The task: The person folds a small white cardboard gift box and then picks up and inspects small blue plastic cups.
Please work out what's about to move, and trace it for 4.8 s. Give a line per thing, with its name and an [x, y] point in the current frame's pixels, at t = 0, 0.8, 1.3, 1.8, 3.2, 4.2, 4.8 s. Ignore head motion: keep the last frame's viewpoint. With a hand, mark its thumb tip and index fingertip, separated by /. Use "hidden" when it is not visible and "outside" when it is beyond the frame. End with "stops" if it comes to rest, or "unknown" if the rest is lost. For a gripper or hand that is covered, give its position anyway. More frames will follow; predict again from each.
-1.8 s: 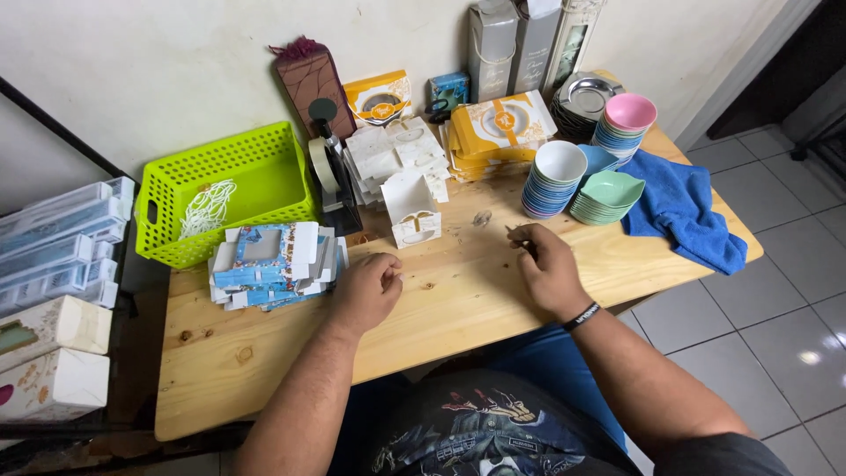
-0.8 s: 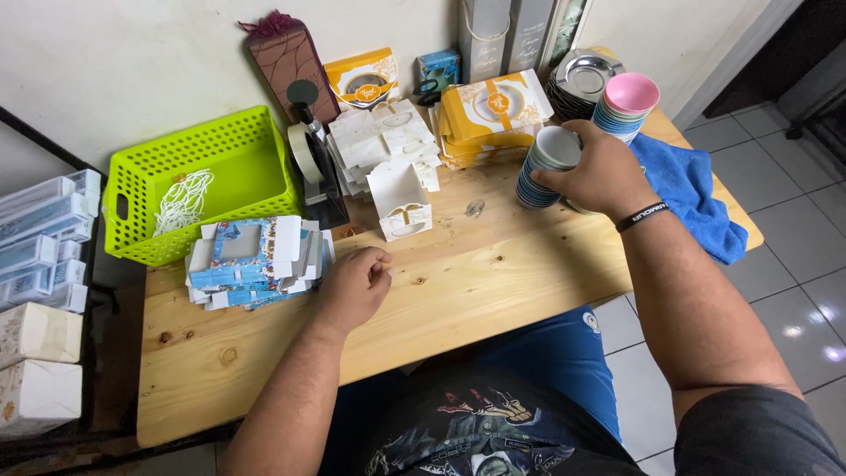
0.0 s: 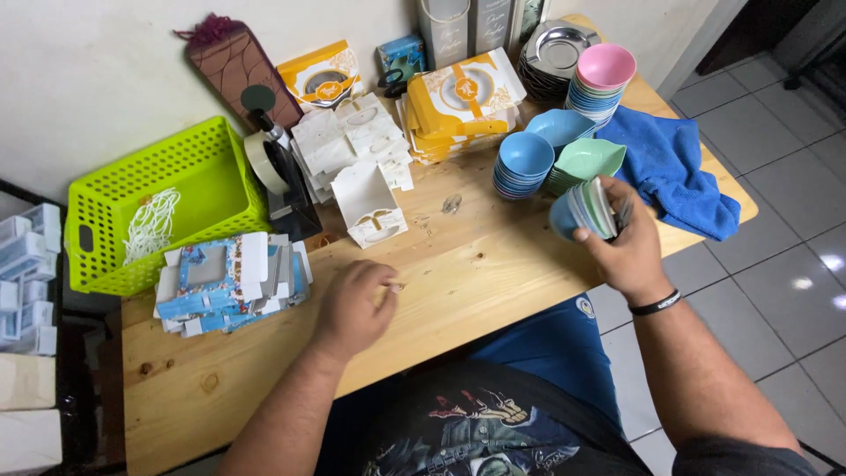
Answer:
small blue plastic cup: [526, 155] [531, 152] [532, 158] [532, 158] [415, 267] [405, 290] [326, 236]
short stack of cups with white top cup: [584, 212] [572, 223] [571, 223] [570, 223] [572, 221] [533, 145] [534, 141]
left hand: [393, 290]/[396, 278] [524, 177]/[525, 174] [515, 184]/[522, 181] [516, 182]/[522, 180] [392, 294]/[404, 292] [415, 317]/[401, 252] [354, 256]/[294, 209]
right hand: [576, 230]/[604, 180] [569, 247]/[590, 186] [565, 249]/[590, 186] [562, 250]/[590, 187] [565, 245]/[601, 182] [521, 157]/[558, 98] [399, 232]/[380, 204]

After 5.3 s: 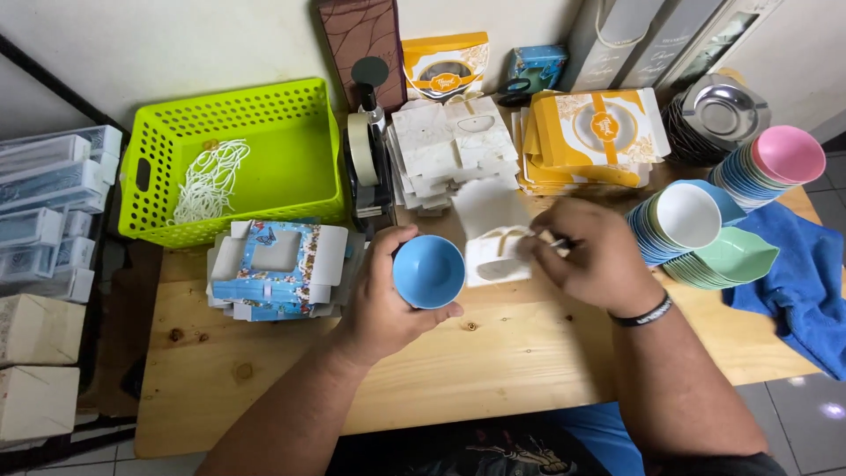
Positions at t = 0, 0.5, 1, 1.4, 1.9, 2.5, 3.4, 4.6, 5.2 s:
small blue plastic cup: [428, 271] [443, 275] [439, 263] [451, 268] [444, 271] [435, 258] [434, 263] [442, 267] [441, 267]
small white cardboard gift box: [496, 235] [540, 201] [550, 214] stops
small black craft knife: [558, 243] [554, 222] [507, 288] [504, 268] [497, 268] [491, 266] [482, 262] [471, 273] [468, 268]
left hand: [454, 307]/[406, 230] [460, 308]/[434, 238] [457, 297]/[427, 232] [450, 295]/[440, 241] [451, 299]/[433, 252] [457, 289]/[431, 227] [452, 297]/[427, 225] [459, 305]/[441, 240] [462, 302]/[441, 240]
right hand: [528, 240]/[530, 235] [539, 215]/[550, 216] [474, 294]/[474, 254] [484, 265]/[471, 268] [477, 267]/[466, 256] [482, 258]/[452, 217] [472, 268]/[463, 256] [464, 276]/[451, 237] [465, 267]/[442, 236]

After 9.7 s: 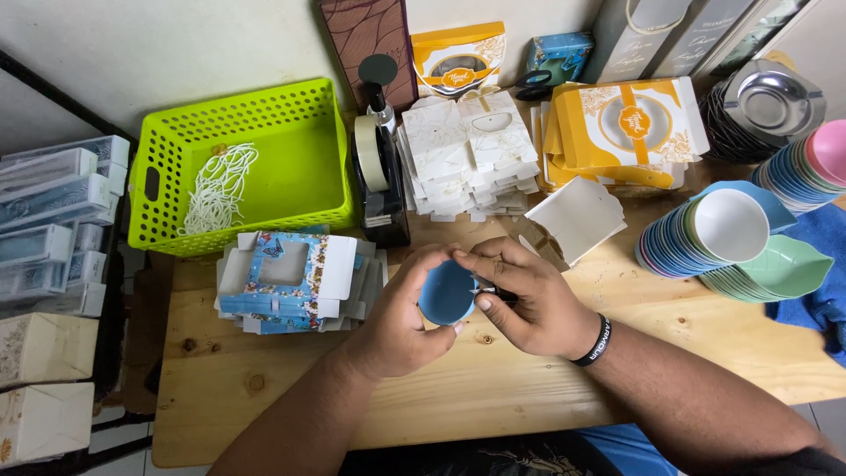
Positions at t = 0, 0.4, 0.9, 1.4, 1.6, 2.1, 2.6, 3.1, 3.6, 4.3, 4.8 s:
small blue plastic cup: [447, 292] [445, 296] [446, 299] [445, 278] [444, 274] [445, 282] [449, 291] [451, 299] stops
small black craft knife: [494, 292] [492, 293] [481, 283] [490, 284] [491, 284] [493, 290] [494, 297] [496, 304] [494, 314] [494, 304] [493, 304]
left hand: [458, 320]/[458, 250] [452, 324]/[456, 252] [447, 326]/[460, 257] [448, 316]/[438, 234] [448, 314]/[435, 237] [464, 319]/[439, 240] [461, 331]/[448, 254] [469, 342]/[461, 256] stops
right hand: [479, 290]/[455, 250] [482, 292]/[450, 260] [484, 280]/[449, 259] [480, 286]/[455, 256] [478, 287]/[457, 257] [480, 291]/[456, 256] [487, 279]/[458, 254] [487, 303]/[458, 266] [483, 316]/[454, 281] [481, 304]/[455, 269] [482, 305]/[454, 274]

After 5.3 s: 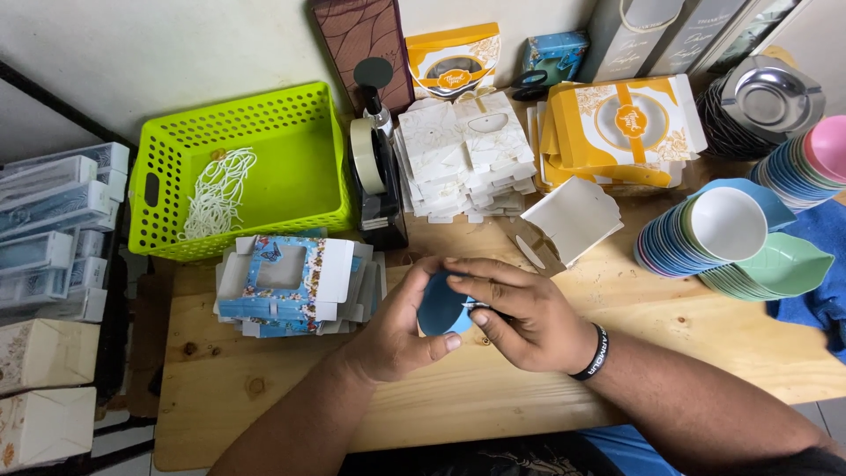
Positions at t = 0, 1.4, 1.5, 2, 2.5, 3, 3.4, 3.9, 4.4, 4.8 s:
small blue plastic cup: [444, 304] [433, 279] [432, 280] [438, 283] [437, 285] [439, 289] [439, 292] [442, 295] stops
small black craft knife: [485, 307] [510, 272] [507, 274] [491, 294] [493, 298] [488, 291] [494, 305] stops
left hand: [463, 345]/[461, 263] [456, 314]/[418, 239] [459, 314]/[417, 238] [465, 320]/[427, 240] [462, 325]/[433, 246] [455, 329]/[433, 248] [454, 337]/[444, 250] [454, 342]/[450, 255] stops
right hand: [477, 310]/[448, 280] [499, 273]/[480, 237] [498, 277]/[477, 243] [478, 294]/[456, 264] [478, 299]/[455, 269] [484, 293]/[456, 271] [480, 305]/[454, 273] [481, 305]/[455, 278] [484, 298]/[456, 271] [479, 303]/[451, 265]

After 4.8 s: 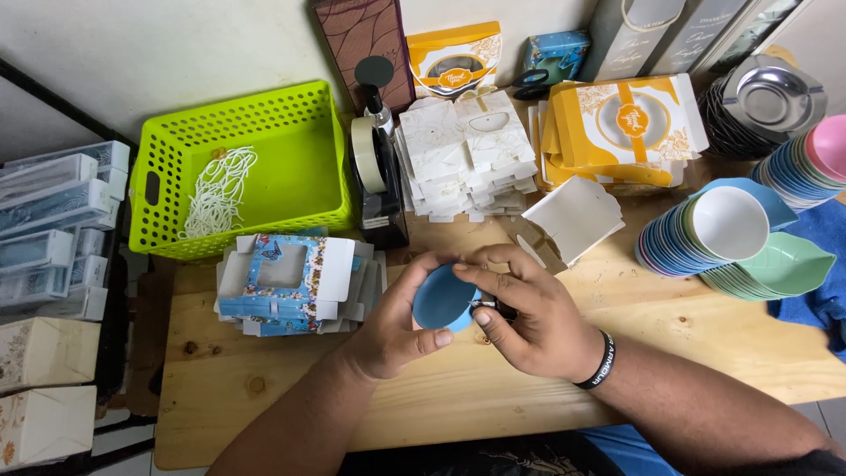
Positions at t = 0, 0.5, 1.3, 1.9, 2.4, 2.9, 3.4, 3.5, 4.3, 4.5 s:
small blue plastic cup: [444, 297] [442, 299] [440, 301] [434, 283] [435, 283] [436, 286] [438, 284] [441, 286] stops
small black craft knife: [496, 307] [496, 307] [498, 292] [499, 282] [499, 297] [497, 300] [501, 288] [497, 297] [496, 306] [495, 305]
left hand: [452, 341]/[457, 255] [453, 344]/[447, 254] [446, 346]/[434, 252] [463, 316]/[417, 242] [464, 313]/[420, 246] [464, 316]/[426, 248] [460, 321]/[429, 247] [459, 323]/[431, 249] [453, 318]/[439, 255] [461, 324]/[438, 253]
right hand: [480, 303]/[453, 264] [482, 306]/[453, 272] [485, 297]/[450, 278] [488, 295]/[478, 241] [475, 302]/[483, 272] [469, 307]/[481, 283] [480, 295]/[492, 270] [472, 308]/[485, 280] [469, 309]/[478, 285] [471, 307]/[481, 285]

